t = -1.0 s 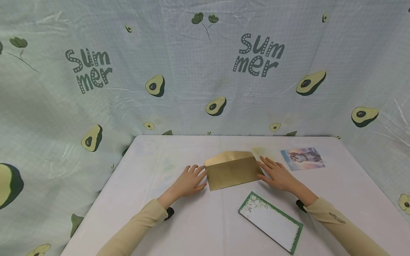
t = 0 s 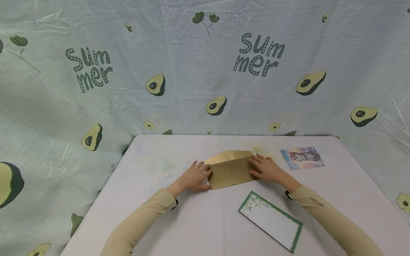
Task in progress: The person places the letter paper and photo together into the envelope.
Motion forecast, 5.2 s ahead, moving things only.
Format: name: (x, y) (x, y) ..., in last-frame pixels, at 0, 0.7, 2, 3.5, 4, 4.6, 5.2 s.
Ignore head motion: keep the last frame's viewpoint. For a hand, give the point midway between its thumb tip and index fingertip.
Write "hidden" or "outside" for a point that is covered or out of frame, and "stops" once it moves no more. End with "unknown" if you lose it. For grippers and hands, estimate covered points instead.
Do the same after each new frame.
right hand: (247, 166) (245, 163) (245, 163) (246, 163) (253, 167) (260, 174) (274, 180)

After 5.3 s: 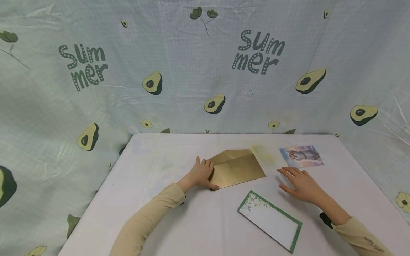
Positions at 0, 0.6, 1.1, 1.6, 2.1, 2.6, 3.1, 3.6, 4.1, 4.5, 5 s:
right hand: (276, 178) (300, 162) (302, 155) (303, 153) (298, 153) (298, 155) (300, 157) (300, 156) (305, 155) (313, 152) (320, 150)

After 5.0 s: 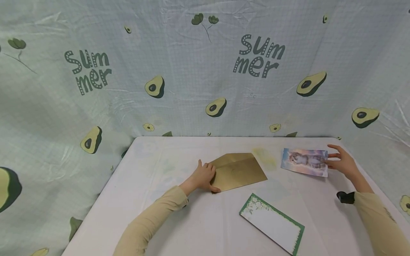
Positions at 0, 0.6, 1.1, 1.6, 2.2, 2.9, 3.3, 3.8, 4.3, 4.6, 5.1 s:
pastel cat photo: (305, 162) (303, 159) (291, 153) (282, 147) (265, 148) (254, 150) (251, 146) (247, 145) (243, 148) (240, 151) (236, 154)
right hand: (322, 152) (322, 154) (310, 150) (300, 145) (281, 142) (266, 138) (263, 134) (258, 133) (252, 135) (249, 138) (244, 140)

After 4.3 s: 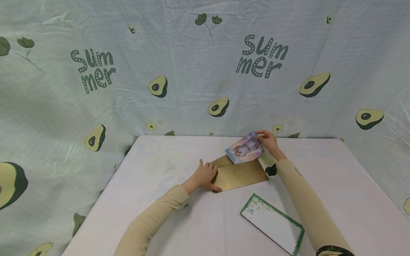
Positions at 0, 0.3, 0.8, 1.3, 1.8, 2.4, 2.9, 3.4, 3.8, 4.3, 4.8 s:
pastel cat photo: (245, 148) (242, 151) (238, 154) (234, 158) (230, 156) (233, 160) (233, 164) stops
right hand: (254, 135) (251, 138) (246, 140) (243, 143) (241, 146) (242, 150) (241, 151) (241, 154) (241, 157) (239, 159) (232, 162)

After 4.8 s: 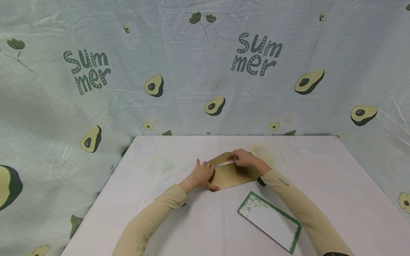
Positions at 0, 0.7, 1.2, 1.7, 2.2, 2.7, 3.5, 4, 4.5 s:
right hand: (229, 160) (231, 159) (232, 161) (235, 161) (245, 164) (262, 189) (282, 222) (285, 227) (288, 228)

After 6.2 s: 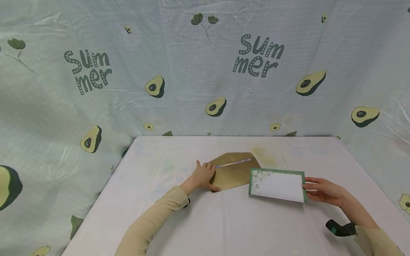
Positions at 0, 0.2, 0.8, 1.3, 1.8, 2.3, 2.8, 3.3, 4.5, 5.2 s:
green-bordered letter paper: (277, 186) (277, 182) (270, 166) (268, 152) (266, 147) (266, 144) (261, 144) (254, 144) (236, 153) (231, 156)
right hand: (302, 182) (301, 178) (289, 162) (284, 149) (283, 140) (284, 137) (278, 134) (268, 133) (246, 139) (243, 145)

